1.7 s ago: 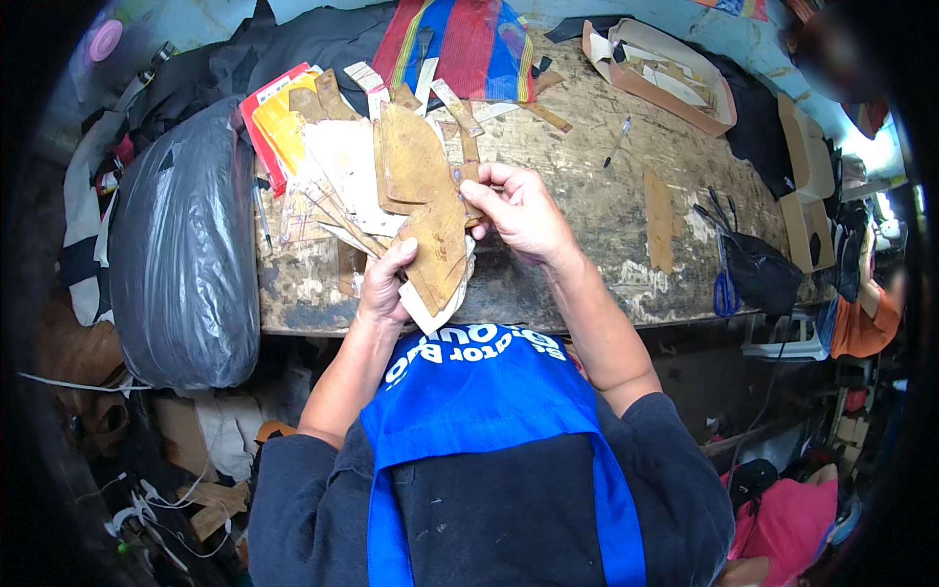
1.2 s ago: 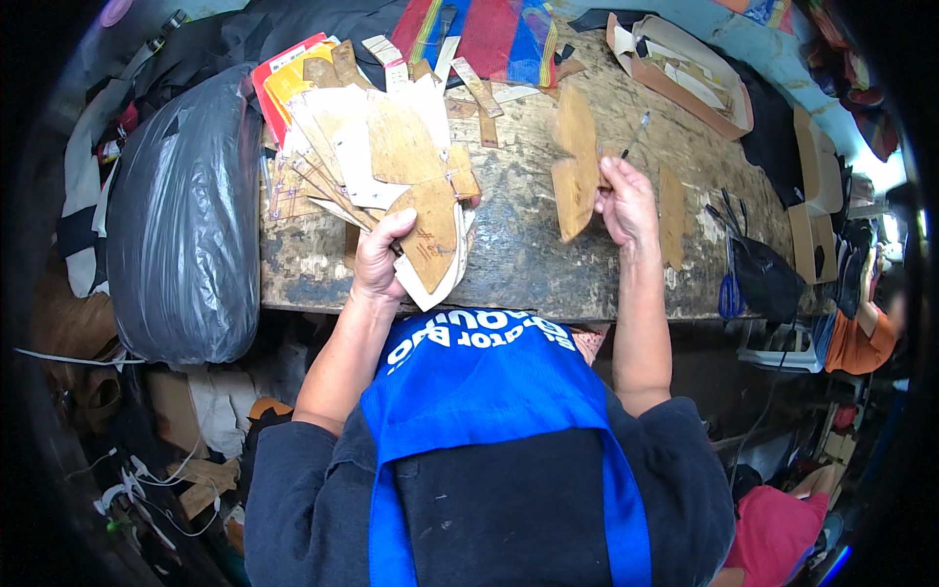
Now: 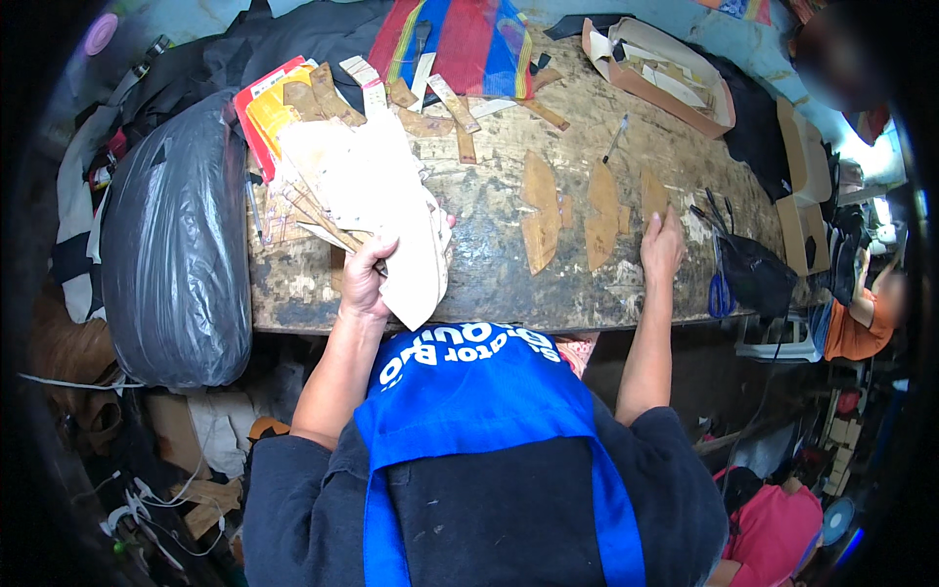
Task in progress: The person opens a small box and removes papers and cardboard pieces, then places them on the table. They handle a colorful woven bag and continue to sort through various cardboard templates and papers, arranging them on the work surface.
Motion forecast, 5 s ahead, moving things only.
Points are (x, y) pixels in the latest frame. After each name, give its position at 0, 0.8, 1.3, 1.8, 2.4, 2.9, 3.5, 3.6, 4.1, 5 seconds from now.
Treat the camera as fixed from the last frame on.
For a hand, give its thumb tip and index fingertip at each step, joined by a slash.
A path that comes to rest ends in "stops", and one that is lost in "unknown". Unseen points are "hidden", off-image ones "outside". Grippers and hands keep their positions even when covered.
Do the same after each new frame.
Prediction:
stack of cardboard templates: (374, 205) (354, 204) (346, 211) (349, 207) (328, 217) (324, 218) (310, 225) (315, 224) (315, 218) (316, 214)
long curved brown-and-white template: (403, 220) (385, 221) (375, 222) (380, 220) (355, 210) (389, 174) (363, 168) (390, 172) (708, 163) (610, 217)
curved white template: hidden hidden hidden hidden hidden (420, 147) (389, 231) (385, 224) (373, 201) (375, 201)
left hand: (392, 238)/(420, 197) (374, 240)/(403, 196) (364, 244)/(395, 200) (375, 238)/(401, 194) (334, 230)/(382, 199) (379, 247)/(375, 213) (381, 258)/(377, 221) (381, 258)/(378, 217) (370, 253)/(382, 203) (372, 247)/(383, 196)
right hand: (652, 215)/(668, 206) (625, 181)/(630, 167) (590, 182)/(604, 163) (520, 231)/(532, 193) (400, 308)/(405, 235) (429, 246)/(430, 214) (449, 225)/(444, 208) (490, 211)/(487, 182) (696, 211)/(706, 198) (620, 226)/(634, 210)

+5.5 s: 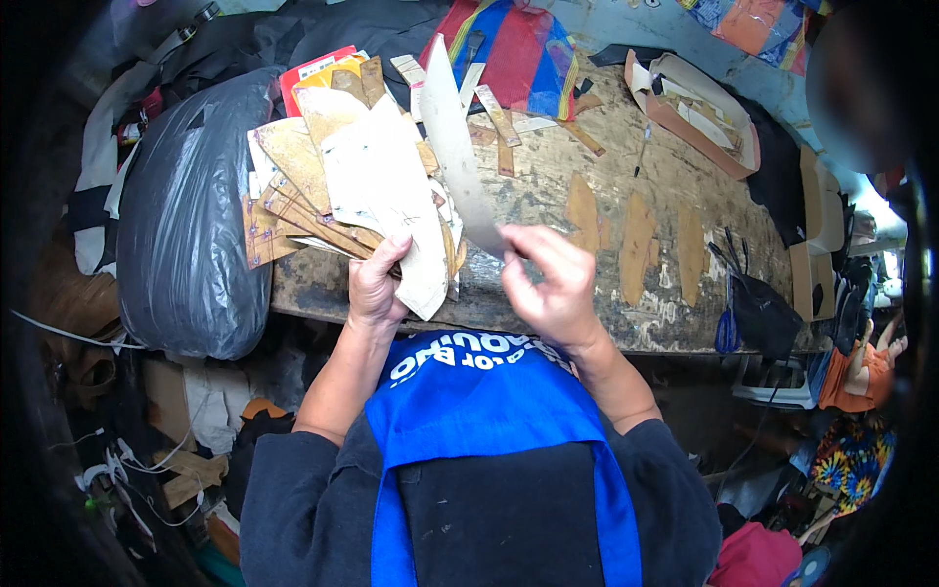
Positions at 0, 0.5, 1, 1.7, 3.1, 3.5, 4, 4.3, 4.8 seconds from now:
stack of cardboard templates: (349, 203) (318, 208) (302, 206) (310, 206) (338, 205) (332, 204) (354, 221) (383, 223) (367, 230)
curved white template: (455, 147) (501, 101) (379, 60) (384, 85) stops
long curved brown-and-white template: (389, 203) (350, 209) (332, 197) (363, 144) (671, 191) (581, 237) stops
stained brown-and-white template: hidden hidden hidden (336, 188) (370, 186) (366, 186) (403, 212) (464, 165) (440, 220)
left hand: (403, 238)/(412, 195) (361, 240)/(377, 196) (348, 229)/(357, 193) (331, 207)/(351, 179) (362, 221)/(379, 182) (366, 223)/(386, 183) (409, 259)/(409, 221) (431, 255)/(428, 216) (427, 262)/(430, 227)
right hand: (507, 256)/(499, 230) (536, 149)/(534, 125) (409, 86)/(413, 69) (438, 204)/(420, 177) (660, 240)/(661, 226) (595, 249)/(603, 233) (452, 275)/(443, 235) (492, 257)/(492, 232) (476, 280)/(478, 261)

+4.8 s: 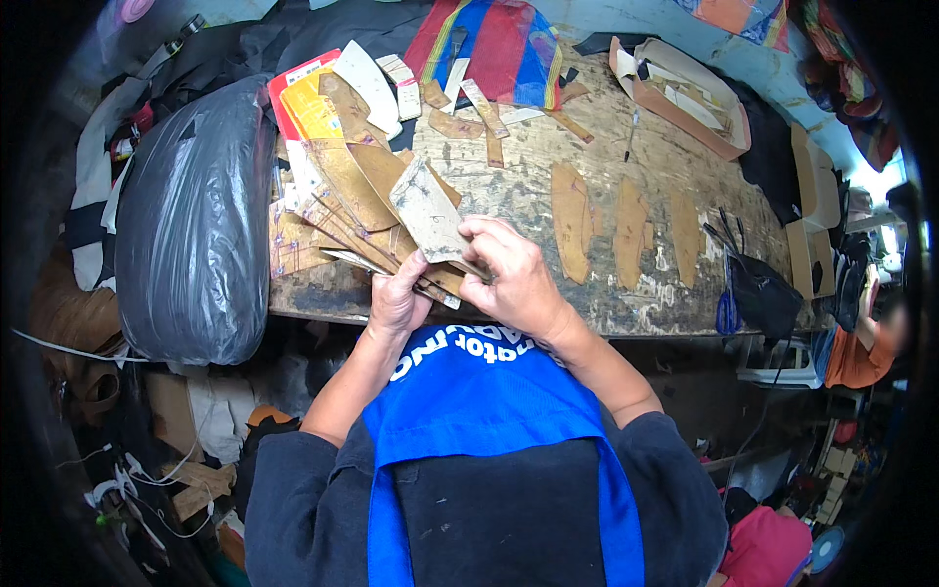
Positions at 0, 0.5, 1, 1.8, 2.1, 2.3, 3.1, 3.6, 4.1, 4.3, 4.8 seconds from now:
stack of cardboard templates: (359, 227) (376, 230) (377, 220) (384, 217) (357, 213) (358, 208) (267, 208) (222, 244) (234, 254) (238, 263) (293, 233)
stained brown-and-white template: (430, 213) (441, 218) (594, 214) (627, 232) stops
notched brown cardboard template: (402, 209) (406, 209) (410, 209) (423, 207) (514, 201) (513, 225) (481, 255) stops
notched brown cardboard template: hidden hidden hidden hidden (372, 210) (372, 205) (484, 125) (501, 150) (497, 159) (478, 171) hidden
wide notched brown template: hidden hidden hidden hidden hidden hidden (289, 205) (241, 243) (258, 253) (256, 259) (321, 228)
left hand: (420, 255)/(421, 222) (433, 268)/(428, 230) (416, 265)/(408, 216) (422, 265)/(417, 215) (405, 261)/(413, 207) (406, 251)/(409, 198) (278, 237)/(295, 207) (236, 278)/(254, 239) (248, 290)/(268, 247) (256, 295)/(271, 250) (317, 262)/(321, 221)
right hand: (469, 271)/(470, 252) (460, 261)/(461, 249) (616, 218)/(627, 198) (474, 264)/(483, 224) (530, 240)/(533, 228) (528, 254)/(530, 247) (499, 133)/(498, 120) (524, 156)/(509, 150) (524, 160)/(504, 155) (507, 171)/(490, 164) (357, 226)/(365, 175)

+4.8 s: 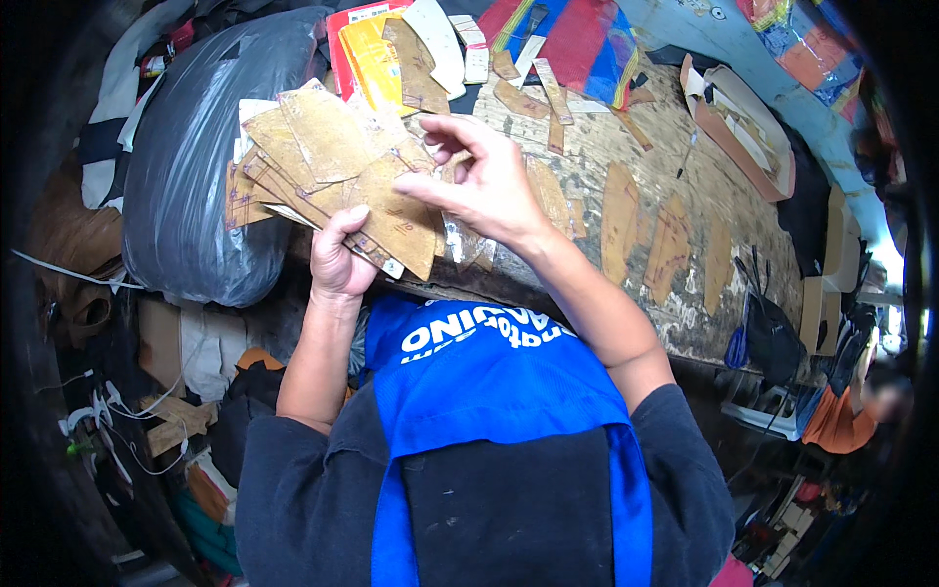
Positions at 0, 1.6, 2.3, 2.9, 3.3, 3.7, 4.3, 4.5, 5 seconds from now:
stack of cardboard templates: (335, 176) (319, 176) (330, 169) (325, 170) (334, 164) (334, 165) (379, 171) (409, 175) (418, 186)
wide notched brown template: (359, 176) (360, 121) (405, 58) stops
brown template with purple marks: hidden hidden (383, 126) (699, 144) (674, 182) (635, 190) (569, 227) stops
brown template with purple marks: hidden hidden hidden (328, 159) (340, 154) (338, 156) (395, 159) (426, 166) (510, 178)
left hand: (357, 212)/(366, 169) (348, 188)/(364, 155) (375, 202)/(380, 157) (362, 203)/(378, 154) (375, 203)/(379, 156) (372, 201)/(378, 158) (418, 213)/(431, 170) (448, 231)/(455, 188) (455, 232)/(469, 196)
right hand: (413, 182)/(430, 130) (398, 106)/(404, 81) (403, 148)/(415, 115) (698, 160)/(710, 147) (667, 196)/(683, 186) (634, 205)/(648, 191) (578, 214)/(598, 193) (538, 204)/(557, 170) (545, 191)/(564, 170)

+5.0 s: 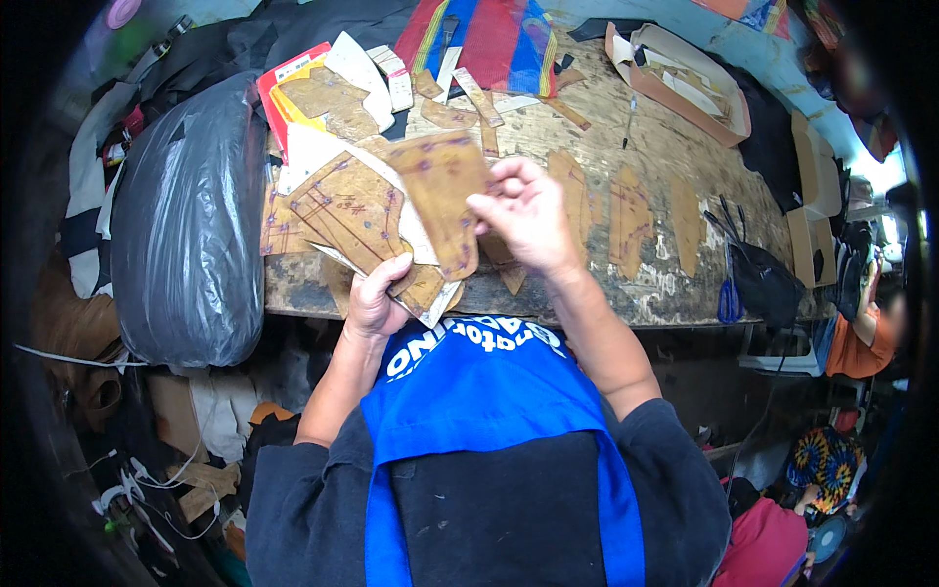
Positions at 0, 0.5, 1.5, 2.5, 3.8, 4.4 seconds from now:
stack of cardboard templates: (359, 223) (368, 211) (394, 228) (393, 228) (276, 311) (296, 299)
brown template with purple marks: (443, 194) (623, 173) (567, 205) stops
brown template with purple lines: (352, 210) (355, 199) (439, 194) (685, 229) stops
wide curved white template: hidden (405, 189) (372, 161) (411, 190) (339, 245) (346, 159)
template bundle with red band: hidden hidden hidden (401, 235) (255, 329) (277, 312)
left hand: (401, 257)/(411, 220) (403, 246)/(420, 210) (436, 252)/(450, 217) (427, 249)/(441, 221) (287, 313)/(303, 285) (311, 303)/(324, 277)
right hand: (473, 199)/(489, 173) (643, 185)/(656, 158) (468, 217)/(480, 195) (485, 266)/(491, 233) (349, 260)/(341, 239) (365, 137)/(355, 132)

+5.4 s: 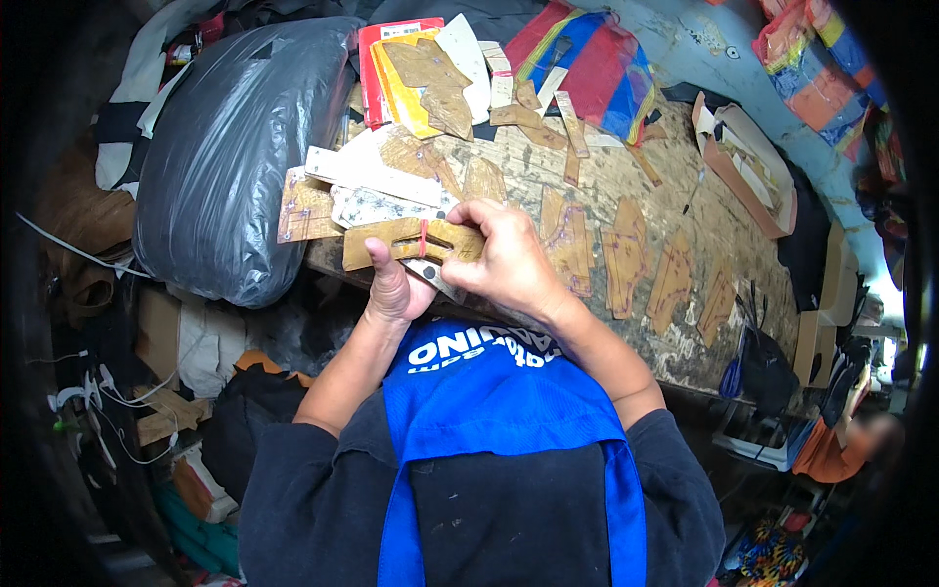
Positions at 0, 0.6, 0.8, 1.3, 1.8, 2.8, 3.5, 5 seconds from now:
stack of cardboard templates: (367, 198) (359, 225) (356, 222) (380, 225) (319, 229) (351, 197) (349, 203) (365, 207)
template bundle with red band: (415, 242) (422, 116) (418, 110) stops
straight cardboard strip: (374, 176) (331, 199) (333, 190) (386, 160) (440, 161) hidden hidden hidden
template with black dots: hidden (379, 250) (378, 245) (399, 247) (344, 252) (389, 220) (471, 198) hidden
straight brown cardboard strip: hidden hidden hidden (363, 185) (290, 207) (351, 175) (315, 186) hidden
left hand: (369, 248)/(423, 193) (363, 231)/(401, 203) (373, 230)/(401, 201) (421, 259)/(425, 223) (359, 260)/(363, 211) (337, 249)/(387, 175) (371, 213)/(402, 185) (405, 233)/(414, 207)
right hand: (452, 255)/(457, 221) (447, 129)/(450, 113) (429, 104)/(439, 85) (426, 203)/(418, 181) (458, 199)/(443, 189) (439, 274)/(429, 239) (487, 213)/(486, 189) (478, 234)/(495, 207)

